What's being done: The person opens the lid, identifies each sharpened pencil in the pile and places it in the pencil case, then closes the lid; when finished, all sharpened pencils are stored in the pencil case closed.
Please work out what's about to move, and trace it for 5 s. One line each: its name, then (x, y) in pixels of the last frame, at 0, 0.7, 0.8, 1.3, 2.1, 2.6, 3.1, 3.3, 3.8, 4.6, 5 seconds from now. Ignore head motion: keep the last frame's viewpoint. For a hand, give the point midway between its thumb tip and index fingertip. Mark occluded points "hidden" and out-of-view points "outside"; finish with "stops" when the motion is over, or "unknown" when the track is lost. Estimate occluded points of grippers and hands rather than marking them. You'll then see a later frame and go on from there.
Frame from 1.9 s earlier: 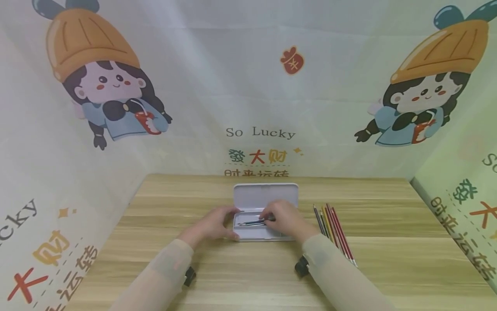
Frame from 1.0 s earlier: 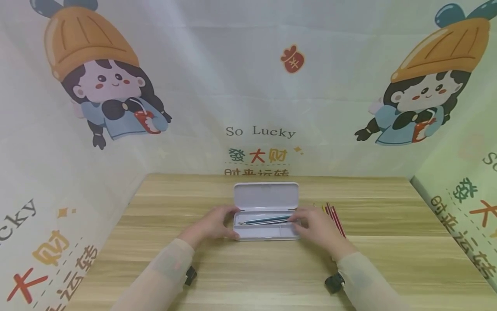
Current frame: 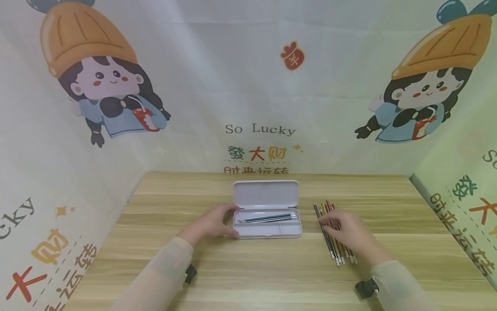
red striped sharpened pencil: (341, 230) (341, 230) (341, 230) (343, 233) (346, 233) (345, 233) (334, 230) (328, 229) (317, 228) (287, 218) (277, 214)
right hand: (310, 219) (324, 219) (325, 219) (324, 219) (325, 219) (321, 217) (311, 221) (307, 222) (295, 221) (273, 214) (260, 212)

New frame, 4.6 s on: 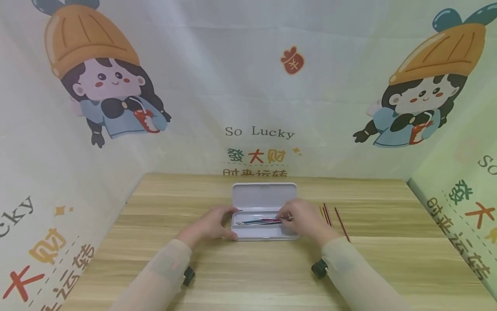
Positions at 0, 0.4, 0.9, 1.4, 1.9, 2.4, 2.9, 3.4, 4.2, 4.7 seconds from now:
red striped sharpened pencil: (286, 219) (276, 216) (266, 220) stops
right hand: (272, 216) (259, 213) (252, 214) (255, 214) (273, 214) (294, 217) (311, 221) stops

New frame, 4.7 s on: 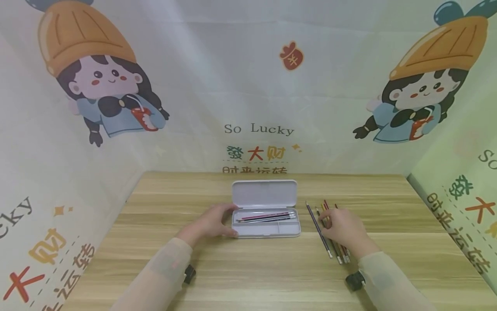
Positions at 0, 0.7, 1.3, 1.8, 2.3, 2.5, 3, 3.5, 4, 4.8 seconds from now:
black striped pencil: (328, 234) (329, 232) (322, 228) (307, 222) (292, 219) (286, 215) (275, 213) (268, 216) stops
right hand: (311, 220) (310, 218) (302, 221) (292, 217) (276, 213) (272, 212) (261, 209) (256, 211) (262, 212) (299, 213)

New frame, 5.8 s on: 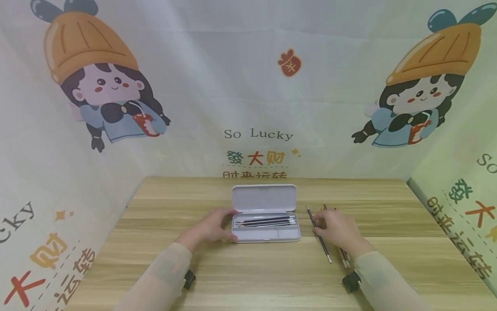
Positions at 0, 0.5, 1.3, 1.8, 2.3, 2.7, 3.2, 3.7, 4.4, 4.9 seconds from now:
dark blue striped pencil: (319, 235) (320, 235) (323, 236) (325, 232) (318, 231) (296, 221) (283, 220) (267, 220) stops
right hand: (303, 221) (303, 221) (305, 222) (307, 218) (299, 222) (284, 221) (270, 218) (257, 217) (259, 210) (274, 188)

